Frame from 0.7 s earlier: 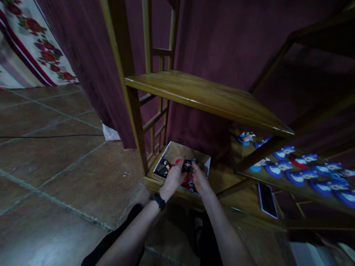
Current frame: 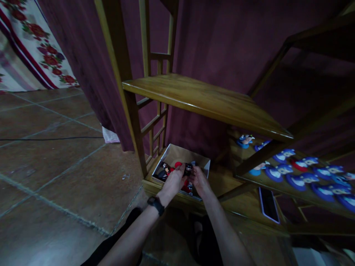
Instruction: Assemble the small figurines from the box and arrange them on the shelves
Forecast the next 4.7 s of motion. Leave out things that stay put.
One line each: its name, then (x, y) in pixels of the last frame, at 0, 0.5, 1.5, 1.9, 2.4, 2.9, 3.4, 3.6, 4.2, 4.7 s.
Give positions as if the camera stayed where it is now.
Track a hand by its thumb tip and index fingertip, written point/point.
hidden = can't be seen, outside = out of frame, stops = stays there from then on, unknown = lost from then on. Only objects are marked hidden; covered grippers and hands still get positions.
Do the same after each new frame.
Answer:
left hand: (185, 177)/(186, 165) (184, 173)/(187, 162) (187, 177)/(189, 173) (185, 179)/(190, 173) (186, 179)/(190, 174) (187, 180)/(191, 174) (188, 179)/(192, 174) (188, 179)/(191, 175) (185, 176)/(187, 170) (188, 175)/(186, 167)
right hand: (193, 167)/(190, 167) (193, 167)/(190, 164) (191, 169)/(191, 168) (192, 172)/(192, 169) (193, 173)/(193, 169) (194, 173)/(194, 169) (192, 173)/(191, 170) (191, 173)/(191, 171) stops

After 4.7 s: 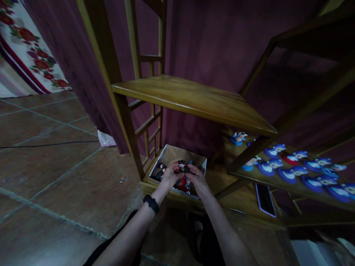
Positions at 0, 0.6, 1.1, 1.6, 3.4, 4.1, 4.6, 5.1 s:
black-haired figurine on a dark round base: (183, 166) (182, 166) (182, 166) (181, 167) (162, 160) (163, 159) (167, 159) (181, 166)
left hand: (185, 175)/(182, 167) (186, 172)/(182, 166) (186, 173)/(181, 167) (181, 167)/(181, 168) (170, 163)/(163, 159) (172, 162)/(165, 160) (175, 165)/(168, 160) (187, 174)/(181, 165)
right hand: (186, 174)/(187, 165) (186, 172)/(186, 166) (186, 172)/(186, 167) (187, 170)/(185, 167) (202, 163)/(210, 156) (202, 168)/(203, 168) (204, 164)/(203, 173) (189, 170)/(187, 167)

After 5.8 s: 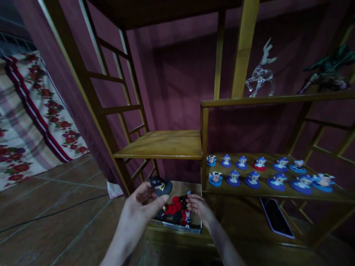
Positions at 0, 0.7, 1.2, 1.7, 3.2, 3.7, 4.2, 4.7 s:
black-haired figurine on a dark round base: (160, 185) (191, 132) stops
left hand: (168, 197)/(163, 186) (200, 141)/(193, 135) (201, 139)/(196, 137) (202, 140)/(196, 135) (171, 196)/(169, 193) (159, 195)/(157, 191) (153, 192)/(153, 189) (154, 193)/(153, 189)
right hand: (191, 199)/(189, 198) (196, 198)/(194, 197) (196, 198)/(194, 197) (196, 198)/(194, 197) (194, 202)/(192, 201) (192, 207)/(189, 206) (181, 203)/(179, 201) (165, 213)/(161, 207)

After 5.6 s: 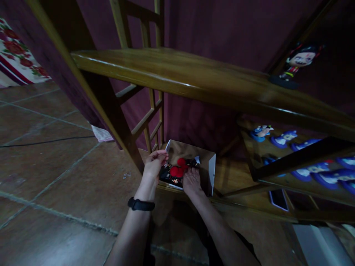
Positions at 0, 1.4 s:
right hand: (182, 180)/(182, 173) (183, 161)/(183, 157)

